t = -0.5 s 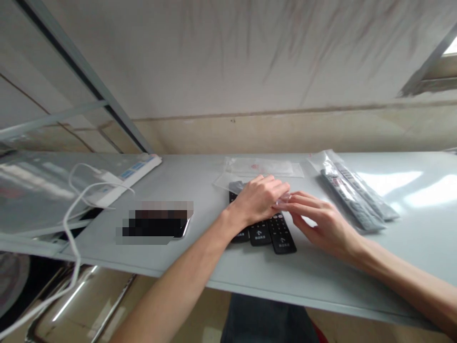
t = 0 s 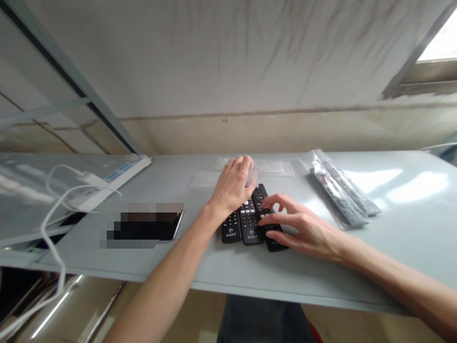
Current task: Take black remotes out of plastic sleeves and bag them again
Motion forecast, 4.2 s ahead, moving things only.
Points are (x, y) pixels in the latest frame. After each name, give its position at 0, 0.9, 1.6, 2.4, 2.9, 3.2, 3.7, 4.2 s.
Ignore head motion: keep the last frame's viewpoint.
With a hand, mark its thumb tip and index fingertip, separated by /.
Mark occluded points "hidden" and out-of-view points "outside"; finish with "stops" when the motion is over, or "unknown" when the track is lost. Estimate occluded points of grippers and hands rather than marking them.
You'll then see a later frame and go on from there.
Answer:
black remote control: (267, 217) (300, 182) (297, 178) (289, 173) (262, 184) (235, 192) (272, 174) (325, 189)
clear plastic sleeve: (221, 180) (223, 179) (231, 181) (252, 183) (248, 189) (241, 191) (282, 171) (322, 181)
left hand: (250, 176)/(253, 171) (250, 175)/(251, 177) (257, 187)/(265, 179) (261, 189)/(269, 164) (257, 191)/(261, 185) (265, 191)/(267, 185) (258, 186)/(264, 175) (279, 203)/(280, 194)
right hand: (270, 234)/(260, 229) (314, 163)/(312, 165) (323, 161)/(319, 169) (321, 162)/(328, 167) (301, 174)/(295, 176) (280, 200)/(267, 195) (301, 176)/(301, 169) (311, 170)/(319, 155)

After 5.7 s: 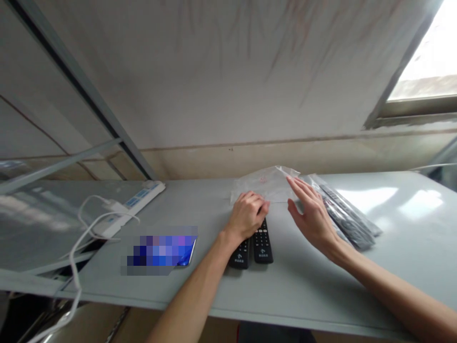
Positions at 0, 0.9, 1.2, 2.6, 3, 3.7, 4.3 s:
clear plastic sleeve: (263, 183) (258, 174) (278, 188) (274, 196) (258, 204) (252, 206) (247, 206)
left hand: (269, 203)/(268, 211) (267, 202)/(257, 172) (251, 198)/(261, 174) (245, 197)/(256, 186) (269, 203)/(274, 195) (270, 204)/(267, 205) (265, 207)/(276, 196)
right hand: (291, 200)/(286, 176) (273, 221)/(256, 208) (271, 228)/(253, 221) (299, 193)/(295, 191) (286, 204)/(276, 199) (272, 221)/(266, 208) (278, 213)/(268, 210)

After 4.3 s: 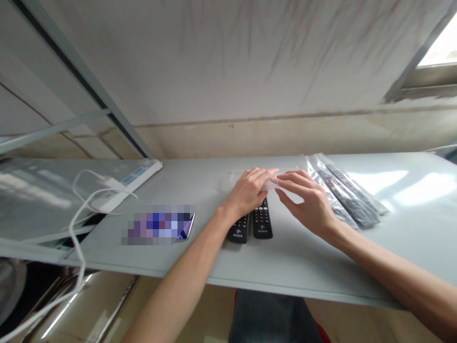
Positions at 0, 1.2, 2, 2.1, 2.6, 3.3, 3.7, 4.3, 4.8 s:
black remote control: (261, 217) (261, 217) (261, 217) (261, 217) (261, 217) (270, 211) (274, 205) (285, 212) (293, 183)
clear plastic sleeve: (246, 181) (242, 182) (240, 183) (241, 183) (238, 182) (235, 179) (233, 179) (249, 181) (242, 177)
left hand: (265, 185)/(279, 173) (269, 189)/(270, 193) (269, 191)/(270, 195) (270, 192)/(269, 196) (263, 187)/(264, 186) (258, 180)/(262, 178) (255, 180)/(264, 173) (269, 195)/(285, 188) (255, 175)/(262, 172)
right hand: (280, 189)/(269, 186) (269, 206)/(258, 202) (269, 209)/(258, 200) (270, 208)/(259, 202) (275, 201)/(274, 206) (263, 223)/(280, 223) (276, 210)/(283, 212) (261, 234)/(277, 220) (293, 178)/(304, 189)

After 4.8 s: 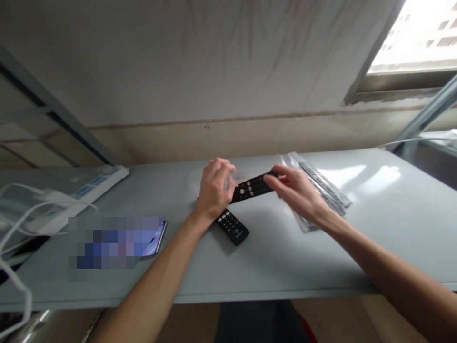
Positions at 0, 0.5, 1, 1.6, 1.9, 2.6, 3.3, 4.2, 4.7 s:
black remote control: (250, 188) (273, 184) (275, 182) (261, 179) (240, 192) (211, 199) (253, 183) (278, 194) (286, 196)
clear plastic sleeve: (214, 181) (209, 191) (221, 187) (208, 189) (203, 191) (213, 201) (262, 182) (275, 186) (284, 193)
left hand: (229, 178)/(236, 175) (235, 189)/(242, 184) (237, 187)/(241, 183) (235, 188)/(238, 183) (241, 189)/(246, 185) (239, 187)/(240, 186) (244, 190)/(248, 177) (238, 195)/(246, 184) (241, 199)/(251, 180)
right hand: (265, 180)/(276, 190) (295, 159)/(300, 168) (299, 157)/(299, 164) (278, 165)/(281, 166) (259, 182)/(263, 178) (248, 194)/(243, 196) (256, 183)/(256, 176) (271, 185)/(272, 156) (284, 196)/(268, 168)

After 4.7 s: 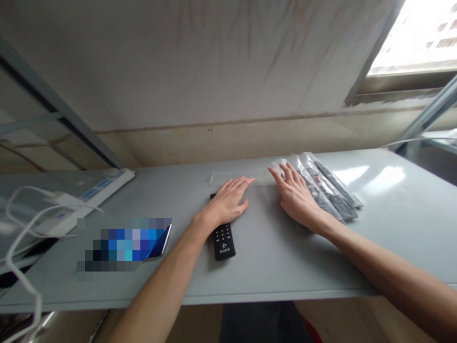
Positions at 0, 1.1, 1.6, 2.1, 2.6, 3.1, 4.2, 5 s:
clear plastic sleeve: (243, 178) (225, 160) (265, 145) (278, 175) (257, 185) (233, 181) (227, 182) (230, 188)
left hand: (245, 200)/(254, 181) (247, 178)/(243, 167) (248, 184)/(260, 171) (245, 180)/(249, 180) (229, 173)/(230, 176) (212, 182)/(222, 182) (236, 182)/(240, 186) (236, 185)/(247, 185)
right hand: (287, 196)/(270, 169) (269, 192)/(252, 174) (266, 203)/(241, 196) (262, 202)/(245, 198) (267, 185)/(282, 150) (265, 188)/(258, 182) (265, 190)/(263, 169) (258, 201)/(244, 189)

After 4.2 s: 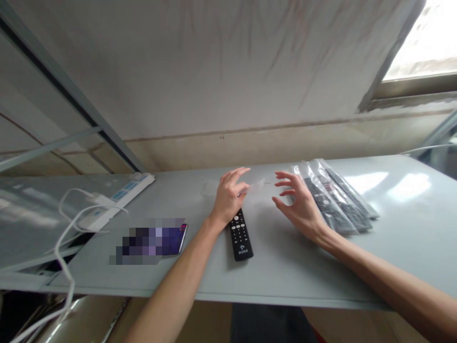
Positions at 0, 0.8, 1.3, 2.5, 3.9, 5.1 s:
black remote control: (239, 232) (239, 232) (239, 232) (239, 232) (239, 232) (250, 213)
clear plastic sleeve: (239, 187) (242, 193) (245, 195) (266, 182) (231, 193) (222, 197)
left hand: (247, 187)/(252, 191) (248, 190)/(258, 191) (256, 192)/(260, 192) (242, 186)/(255, 178) (255, 201)/(263, 197) (248, 191)/(251, 186)
right hand: (276, 197)/(274, 176) (269, 207)/(255, 195) (271, 199)/(264, 199) (285, 185)/(282, 187) (270, 212)/(249, 212) (263, 223)/(252, 206)

